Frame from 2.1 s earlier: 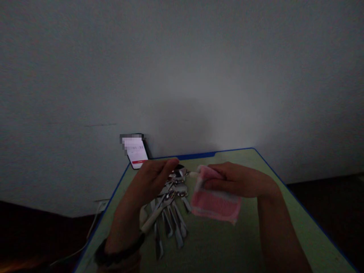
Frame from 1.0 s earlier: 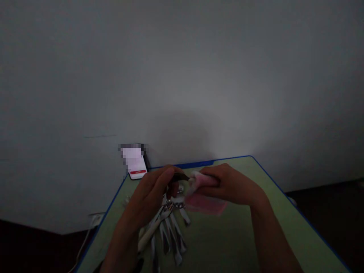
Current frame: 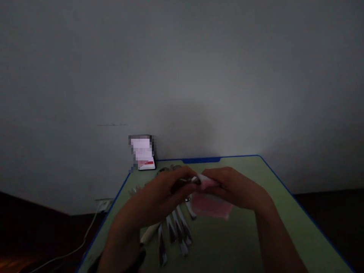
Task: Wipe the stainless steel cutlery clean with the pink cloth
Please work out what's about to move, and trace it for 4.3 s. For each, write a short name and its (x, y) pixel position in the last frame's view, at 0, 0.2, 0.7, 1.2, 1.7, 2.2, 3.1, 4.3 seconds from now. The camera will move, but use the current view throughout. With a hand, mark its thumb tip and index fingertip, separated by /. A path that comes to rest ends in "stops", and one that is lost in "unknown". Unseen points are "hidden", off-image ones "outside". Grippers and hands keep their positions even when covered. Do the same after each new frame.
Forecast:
pink and white striped cloth: (209, 199) (213, 210) (216, 212) (225, 187) (222, 210) (225, 207) (229, 207) (221, 177)
fork with cream handle: (195, 180) (197, 188) (200, 186) (202, 179) (203, 184) (204, 182) (197, 178) (168, 146)
left hand: (196, 186)/(198, 186) (195, 187)/(189, 199) (201, 176)/(188, 196) (191, 180)/(186, 205) (201, 188)/(199, 187) (200, 177)/(197, 185) (193, 173)/(191, 180) (174, 148)/(181, 152)
right hand: (202, 191)/(205, 190) (201, 198)/(203, 199) (203, 197)/(207, 199) (220, 180)/(220, 179) (210, 196)/(216, 199) (211, 190)/(218, 196) (216, 193)/(218, 194) (224, 159)/(215, 160)

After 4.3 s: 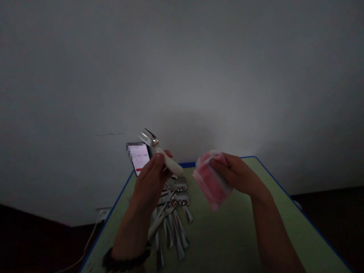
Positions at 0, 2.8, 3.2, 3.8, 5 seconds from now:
pink and white striped cloth: (210, 180) (215, 150) (213, 165) (212, 186) (214, 176)
fork with cream handle: (161, 152) (208, 174) (205, 171) hidden (215, 196)
left hand: (166, 155)/(174, 158) (208, 180)/(205, 194) (207, 177)/(205, 187) (214, 198)/(213, 209) (216, 210)/(214, 219)
right hand: (212, 162)/(206, 164) (224, 148)/(210, 154) unknown

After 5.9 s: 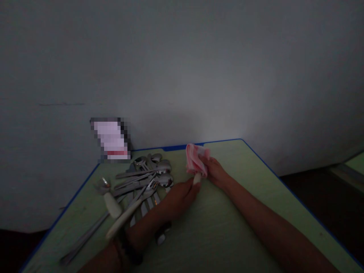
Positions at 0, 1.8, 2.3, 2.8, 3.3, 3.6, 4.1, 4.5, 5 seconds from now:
pink and white striped cloth: (197, 159) (216, 149) (201, 161) (197, 160) (197, 160) (197, 160) (197, 160) (197, 160) (176, 166)
fork with cream handle: (198, 177) (200, 169) (187, 158) (210, 157) (245, 146) (237, 149) (247, 148) stops
left hand: (199, 185)/(197, 194) (197, 180)/(194, 194) (190, 172)/(191, 180) (194, 177)/(198, 179) (195, 187)/(200, 175) (198, 190)/(201, 178) (198, 190)/(201, 179) (195, 188)/(198, 175) (131, 175)/(125, 173)
right hand: (200, 157)/(196, 161) (222, 147)/(215, 150) (209, 154)/(209, 146) (211, 150)/(204, 156) (241, 150)/(241, 145) (241, 149)/(238, 146) (245, 148)/(247, 147) (233, 150)/(235, 143) (188, 173)/(189, 168)

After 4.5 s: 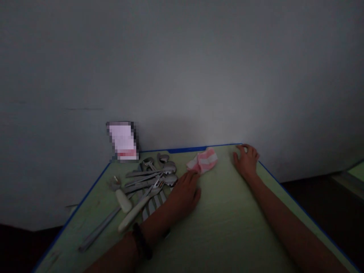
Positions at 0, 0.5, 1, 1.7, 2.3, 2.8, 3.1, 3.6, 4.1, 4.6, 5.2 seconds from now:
pink and white striped cloth: (204, 162) (191, 165) (191, 165) (192, 165) (192, 164) (193, 164) (201, 161) (201, 161) (203, 158) (200, 159) (204, 154)
fork with cream handle: (140, 205) (140, 205) (140, 205) (142, 210) (148, 188) (172, 177) (174, 176) (169, 170) (169, 170) (175, 179) (174, 176)
left hand: (198, 189)/(201, 177) (141, 174)/(134, 173) (136, 191)/(140, 185) (152, 207)/(147, 200) (159, 174)/(156, 181) (178, 168)/(178, 173) (180, 169)/(180, 174) (170, 162)/(171, 165) (169, 162)/(172, 168) (180, 170)/(178, 173) (175, 167)/(177, 176)
right hand: (235, 154)/(237, 148) (192, 175)/(192, 170) (192, 174)/(192, 171) (193, 174)/(192, 170) (192, 174)/(192, 170) (193, 172)/(193, 167) (202, 163)/(205, 152) (201, 165)/(205, 151) (204, 163)/(207, 150) (200, 166)/(202, 158) (208, 157)/(208, 155)

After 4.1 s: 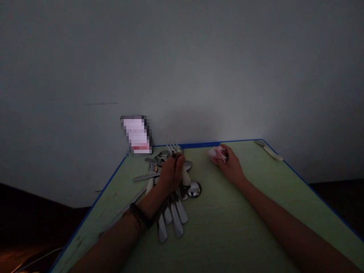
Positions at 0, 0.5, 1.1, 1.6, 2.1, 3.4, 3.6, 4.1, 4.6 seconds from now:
pink and white striped cloth: (217, 154) (214, 155) (218, 149) (216, 150) (211, 154) (210, 154) (214, 155) (209, 157) (205, 158)
fork with cream handle: (181, 165) (188, 175) (186, 172) (184, 170) (186, 172) stops
left hand: (181, 158)/(184, 164) (192, 166)/(191, 169) (188, 163)/(189, 172) (189, 163)/(190, 175) (189, 165)/(193, 171) stops
right hand: (218, 159)/(221, 145) (214, 162)/(216, 154) (222, 153)/(222, 151) (230, 152)/(223, 150) (224, 153)/(221, 150) (225, 152)/(223, 140) (225, 152)/(230, 141) (221, 162)/(210, 154) (216, 165)/(209, 158)

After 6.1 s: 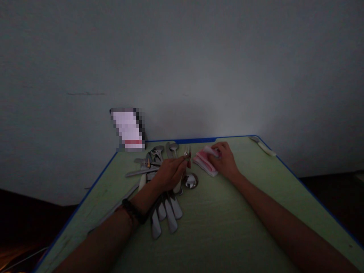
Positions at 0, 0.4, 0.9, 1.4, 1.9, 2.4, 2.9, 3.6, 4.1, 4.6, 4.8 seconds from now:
pink and white striped cloth: (207, 161) (205, 163) (205, 163) (208, 156) (214, 147) (207, 153) (206, 157) (201, 156) (199, 154) (197, 155) (197, 155)
fork with cream handle: (183, 169) (184, 170) (198, 188) (197, 178) (194, 155) (196, 158) (194, 159) (187, 153) stops
left hand: (186, 163)/(189, 168) (189, 166)/(191, 156) (194, 174)/(191, 172) (204, 190)/(194, 190) (196, 164)/(194, 169) (199, 167)/(196, 175) (197, 166)/(195, 170) (192, 161)/(193, 166) stops
right hand: (211, 156)/(211, 151) (207, 156)/(212, 152) (209, 155)/(211, 150) (214, 150)/(214, 145) (222, 144)/(225, 140) (216, 149)/(212, 146) (213, 151)/(206, 149) (205, 163)/(207, 154) (208, 161)/(204, 156) (201, 163)/(197, 162) (204, 160)/(201, 155)

